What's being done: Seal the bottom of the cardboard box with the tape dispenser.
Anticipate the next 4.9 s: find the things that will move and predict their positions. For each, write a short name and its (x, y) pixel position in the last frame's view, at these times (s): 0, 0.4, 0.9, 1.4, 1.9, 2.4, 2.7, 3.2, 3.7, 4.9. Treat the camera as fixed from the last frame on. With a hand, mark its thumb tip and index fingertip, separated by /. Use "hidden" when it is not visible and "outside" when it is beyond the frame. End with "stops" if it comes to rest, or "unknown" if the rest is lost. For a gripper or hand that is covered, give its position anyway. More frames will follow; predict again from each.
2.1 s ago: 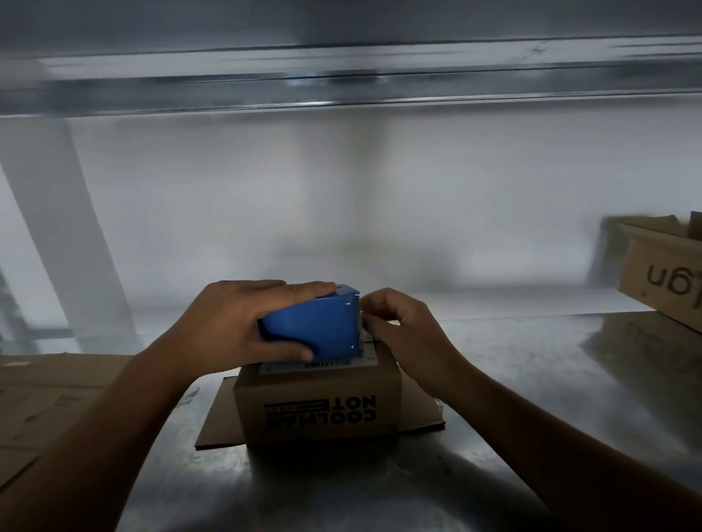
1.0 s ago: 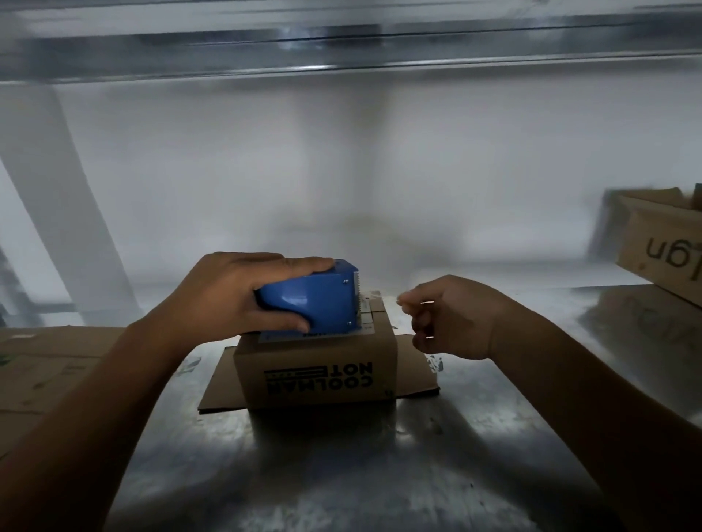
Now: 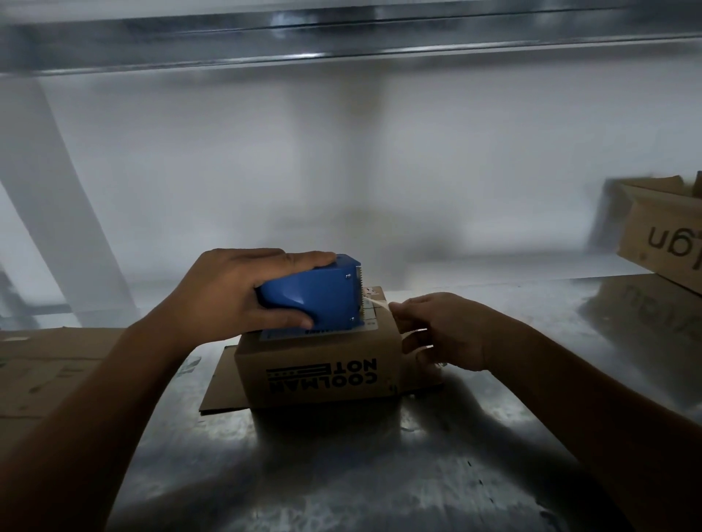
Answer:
blue tape dispenser: (313, 295) (312, 292) (311, 291) (308, 290) (205, 264) (176, 287) (170, 302) (158, 315) (134, 325) (161, 313)
small Coolman cardboard box: (320, 358) (320, 358) (320, 358) (314, 358) (316, 348) (300, 348) (281, 356) (254, 361) (234, 357) (232, 363)
left hand: (311, 320)/(328, 250) (311, 320)/(330, 247) (310, 320)/(329, 249) (308, 318)/(331, 247) (226, 257)/(256, 228) (195, 268)/(226, 249) (190, 282)/(224, 263) (167, 293)/(204, 271) (157, 309)/(194, 295) (198, 325)/(220, 299)
right hand: (386, 306)/(385, 324) (386, 301)/(378, 320) (397, 286)/(392, 288) (331, 345)/(335, 278) (336, 353)/(341, 272) (305, 354)/(332, 316) (282, 360)/(287, 300) (220, 366)/(261, 299) (220, 367)/(255, 294) (225, 366)/(259, 297)

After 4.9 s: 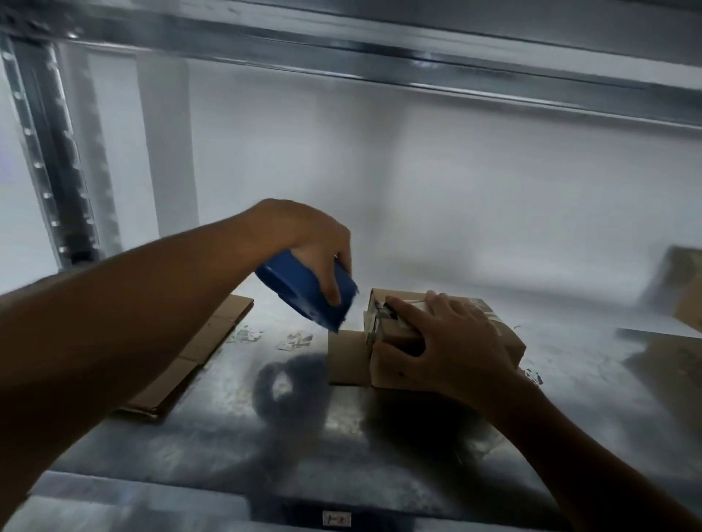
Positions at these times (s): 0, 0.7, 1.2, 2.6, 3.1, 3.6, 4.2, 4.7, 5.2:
blue tape dispenser: (309, 287) (369, 254) (360, 262) (390, 275) (389, 272) (369, 248) (391, 269) stops
small Coolman cardboard box: (433, 341) (413, 331) (409, 322) (419, 318) stops
left hand: (351, 305)/(352, 286) (381, 265)/(386, 208) (367, 276)/(375, 221) (388, 293)/(412, 238) (388, 291)/(411, 237) (369, 267)/(380, 211) (383, 291)/(405, 222) (382, 291)/(405, 224) (388, 288)/(410, 223)
right hand: (382, 344)/(392, 291) (405, 317)/(404, 302) (430, 302)/(425, 280) (438, 279)/(425, 275) (442, 271)/(431, 275) (468, 264)/(454, 273) (449, 261)/(432, 253) (446, 267)/(431, 264) (450, 262)/(434, 259)

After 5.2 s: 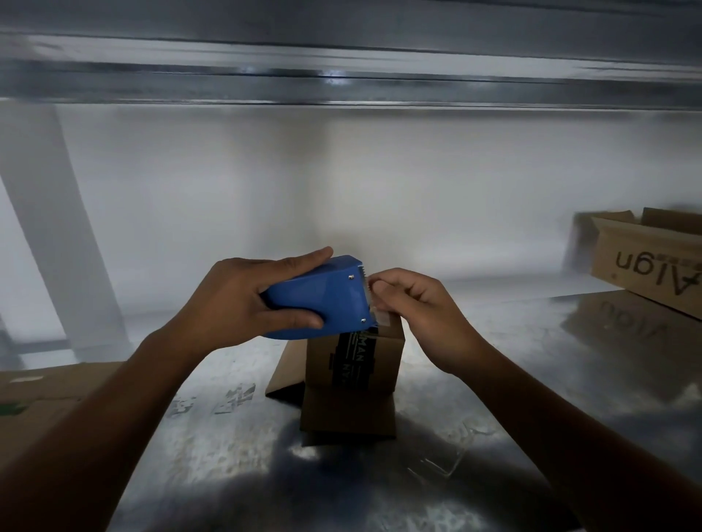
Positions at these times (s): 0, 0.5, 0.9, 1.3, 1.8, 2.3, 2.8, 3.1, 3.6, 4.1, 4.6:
blue tape dispenser: (316, 297) (322, 304) (250, 312) (245, 311) (252, 316) (256, 318) (252, 321) (251, 324) (235, 322) (219, 335) (264, 330)
small Coolman cardboard box: (353, 351) (353, 351) (353, 351) (353, 351) (353, 351) (353, 351) (353, 351) (343, 348) (338, 342) stops
left hand: (317, 323)/(326, 248) (325, 327)/(338, 244) (267, 337)/(286, 268) (259, 327)/(285, 271) (267, 326)/(294, 281) (272, 322)/(294, 284) (267, 327)/(292, 288) (269, 327)/(293, 289) (253, 327)/(278, 285) (254, 338)/(270, 299) (273, 326)/(256, 303)
right hand: (378, 279)/(359, 280) (394, 286)/(388, 300) (420, 309)/(408, 320) (409, 336)/(398, 340) (407, 336)/(396, 320) (402, 331)/(383, 317) (397, 322)/(384, 281) (345, 312)/(335, 279) (331, 333)/(321, 305) (315, 341)/(314, 325) (333, 365)/(320, 330)

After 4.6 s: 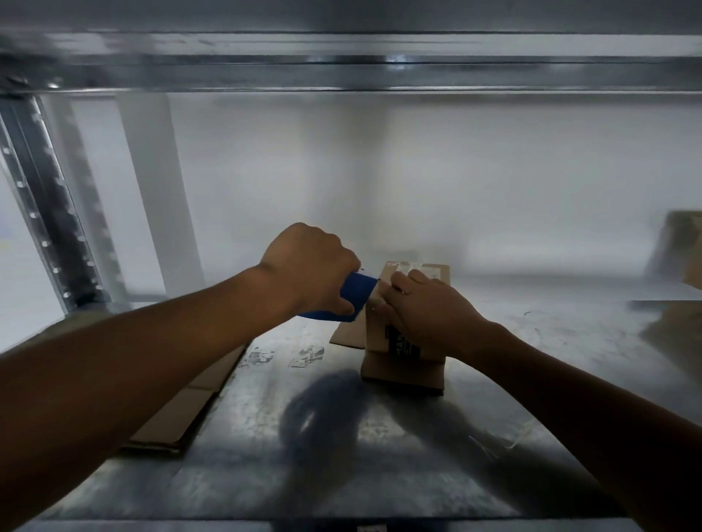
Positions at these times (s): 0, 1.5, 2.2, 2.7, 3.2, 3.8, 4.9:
blue tape dispenser: (338, 298) (336, 291) (353, 294) (350, 287) (320, 290) (315, 292) (391, 284)
small Coolman cardboard box: (407, 317) (424, 328) (429, 328) (441, 328) (437, 329) (437, 319) (483, 315)
left hand: (346, 295)/(332, 274) (356, 291)/(337, 261) (373, 298)/(358, 258) (367, 294)/(349, 250) (341, 291)/(317, 255) (326, 300)/(312, 253) (395, 298)/(385, 242)
right hand: (395, 340)/(386, 306) (390, 325)/(390, 318) (434, 327)/(421, 283) (482, 331)/(441, 287) (385, 308)/(389, 269) (384, 312)/(406, 289) (469, 290)/(456, 297)

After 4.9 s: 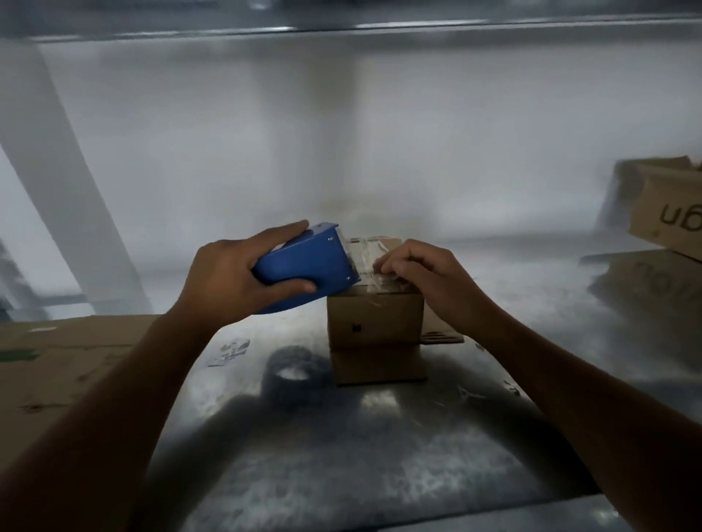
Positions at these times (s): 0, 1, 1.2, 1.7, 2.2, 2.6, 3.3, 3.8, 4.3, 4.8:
blue tape dispenser: (305, 265) (320, 265) (322, 264) (323, 264) (321, 261) (270, 246) (230, 275) (235, 286) (243, 296) (247, 299)
left hand: (307, 282)/(297, 218) (325, 283)/(311, 218) (326, 283)/(312, 219) (330, 284)/(316, 218) (328, 282)/(314, 210) (281, 259)/(283, 195) (240, 275)/(263, 239) (250, 282)/(269, 258) (259, 291)/(278, 264) (264, 296)/(283, 262)
right hand: (395, 264)/(382, 273) (374, 245)/(351, 235) (372, 247)/(352, 234) (373, 239)/(356, 233) (377, 239)/(369, 246) (400, 215)/(395, 241) (426, 251)/(451, 276) (422, 265)/(442, 289) (412, 273)/(430, 311) (422, 276)/(418, 271)

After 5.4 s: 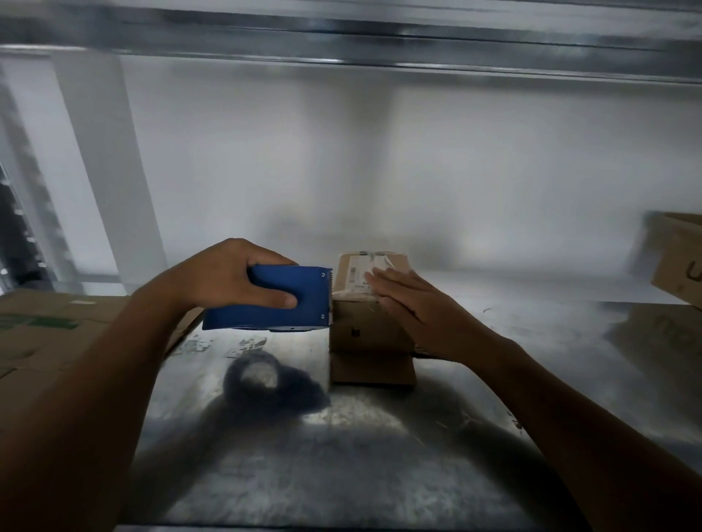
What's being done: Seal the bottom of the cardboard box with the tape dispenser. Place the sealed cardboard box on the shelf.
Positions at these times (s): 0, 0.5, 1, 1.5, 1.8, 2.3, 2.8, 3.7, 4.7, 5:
blue tape dispenser: (271, 298) (263, 289) (255, 290) (250, 286) (265, 291) (251, 290) (269, 306) (205, 336) stops
left hand: (290, 297)/(306, 275) (281, 288)/(296, 264) (273, 293)/(289, 254) (279, 289)/(293, 264) (302, 295)/(301, 272) (275, 292)/(256, 266) (270, 306)/(267, 271) (341, 275)/(334, 255) (335, 234)/(333, 232) (352, 248)/(357, 256)
right hand: (384, 297)/(367, 273) (350, 297)/(334, 267) (348, 298)/(335, 275) (350, 303)/(335, 277) (350, 301)/(336, 275) (349, 298)/(339, 273) (351, 301)/(354, 276) (377, 282)/(382, 246) (410, 246)/(411, 235) (386, 253)/(388, 246)

